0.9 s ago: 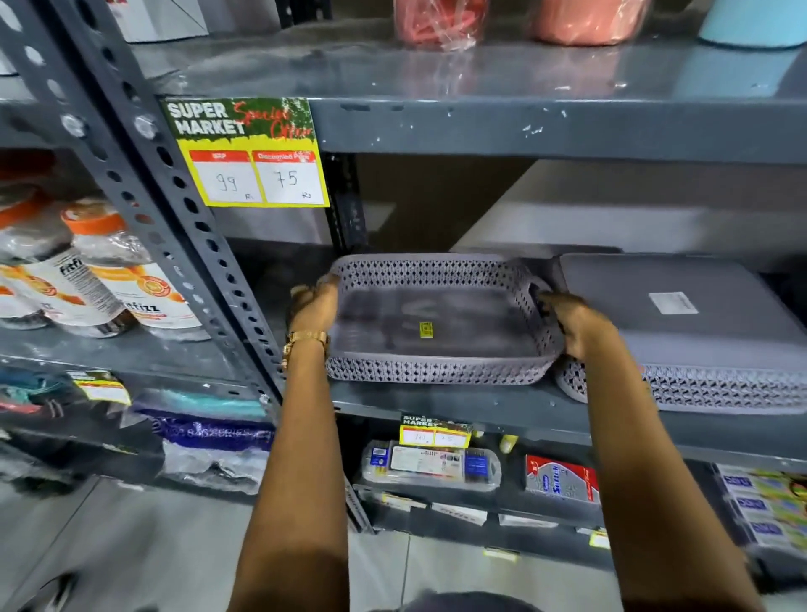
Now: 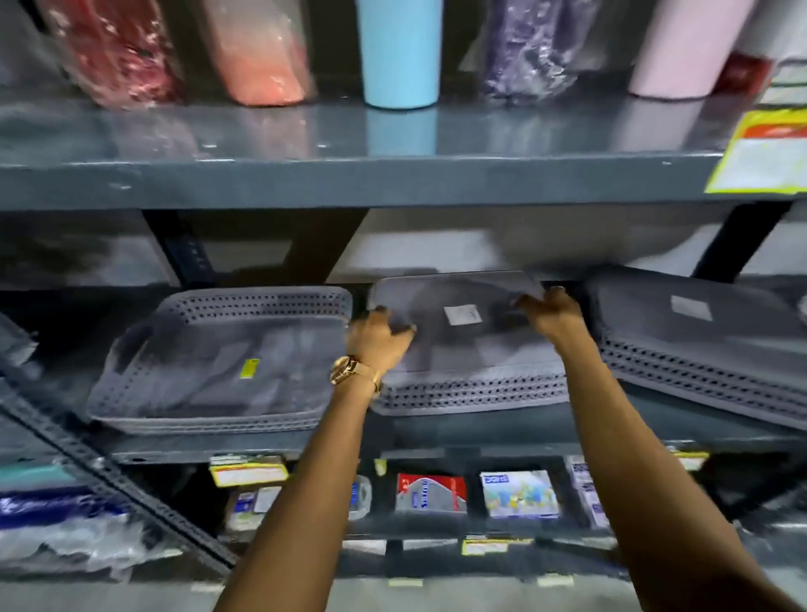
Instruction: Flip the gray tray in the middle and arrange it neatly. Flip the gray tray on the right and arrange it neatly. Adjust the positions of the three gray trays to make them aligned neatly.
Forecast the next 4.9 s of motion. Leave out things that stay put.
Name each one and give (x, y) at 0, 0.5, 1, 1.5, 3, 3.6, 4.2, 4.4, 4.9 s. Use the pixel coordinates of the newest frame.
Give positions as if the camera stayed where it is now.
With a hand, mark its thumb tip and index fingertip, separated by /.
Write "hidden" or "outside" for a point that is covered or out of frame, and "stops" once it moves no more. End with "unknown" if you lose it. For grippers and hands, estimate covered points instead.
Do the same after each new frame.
gray perforated plastic tray: (467, 341) (481, 328) (497, 331) (477, 354) (517, 355) (517, 355) (475, 351) (463, 355) (462, 347)
gray perforated plastic tray: (704, 341) (704, 341) (704, 341) (704, 341) (756, 280) (702, 344) (721, 353) (716, 361) (692, 340)
left hand: (416, 325)/(395, 329) (425, 283)/(369, 308) (364, 277)/(380, 302) (402, 376)/(352, 363) (636, 271)/(603, 267) (617, 330)/(612, 321) (509, 347)/(483, 326) (389, 368)/(347, 345) (358, 365)/(342, 346)
right hand: (509, 298)/(525, 305) (538, 335)/(547, 321) (621, 249)/(569, 291) (559, 317)/(561, 326) outside (804, 327)/(788, 337) (665, 335)/(674, 339) (563, 357)/(593, 367) (575, 358)/(586, 357)

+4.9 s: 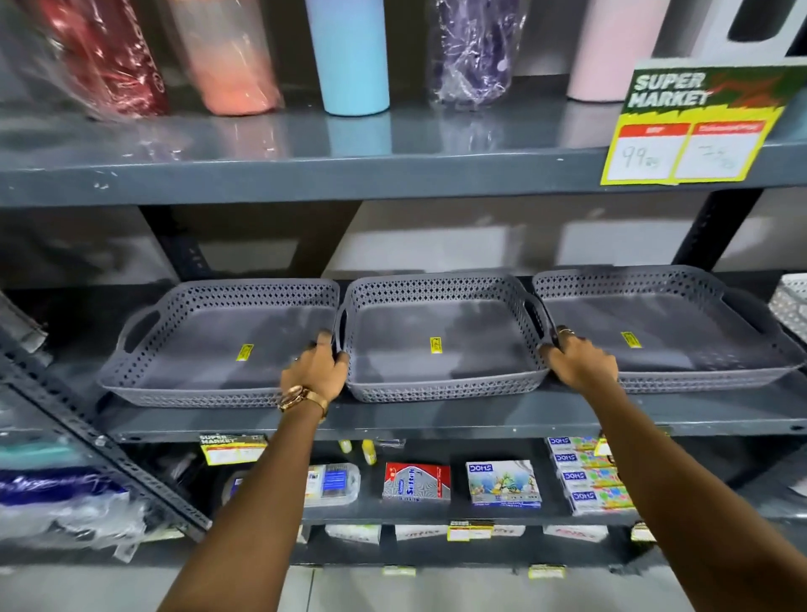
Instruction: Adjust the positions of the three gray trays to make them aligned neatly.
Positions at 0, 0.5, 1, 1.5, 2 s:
gray perforated plastic tray: (227, 343) (243, 333) (235, 345) (231, 352) (224, 359)
gray perforated plastic tray: (439, 337) (444, 329) (445, 350) stops
gray perforated plastic tray: (656, 328) (655, 325) (690, 359) stops
left hand: (341, 353)/(327, 336) (349, 343)/(335, 325) (343, 372)/(331, 353) stops
right hand: (546, 346)/(559, 346) (553, 343)/(563, 339) (563, 368)/(573, 362) stops

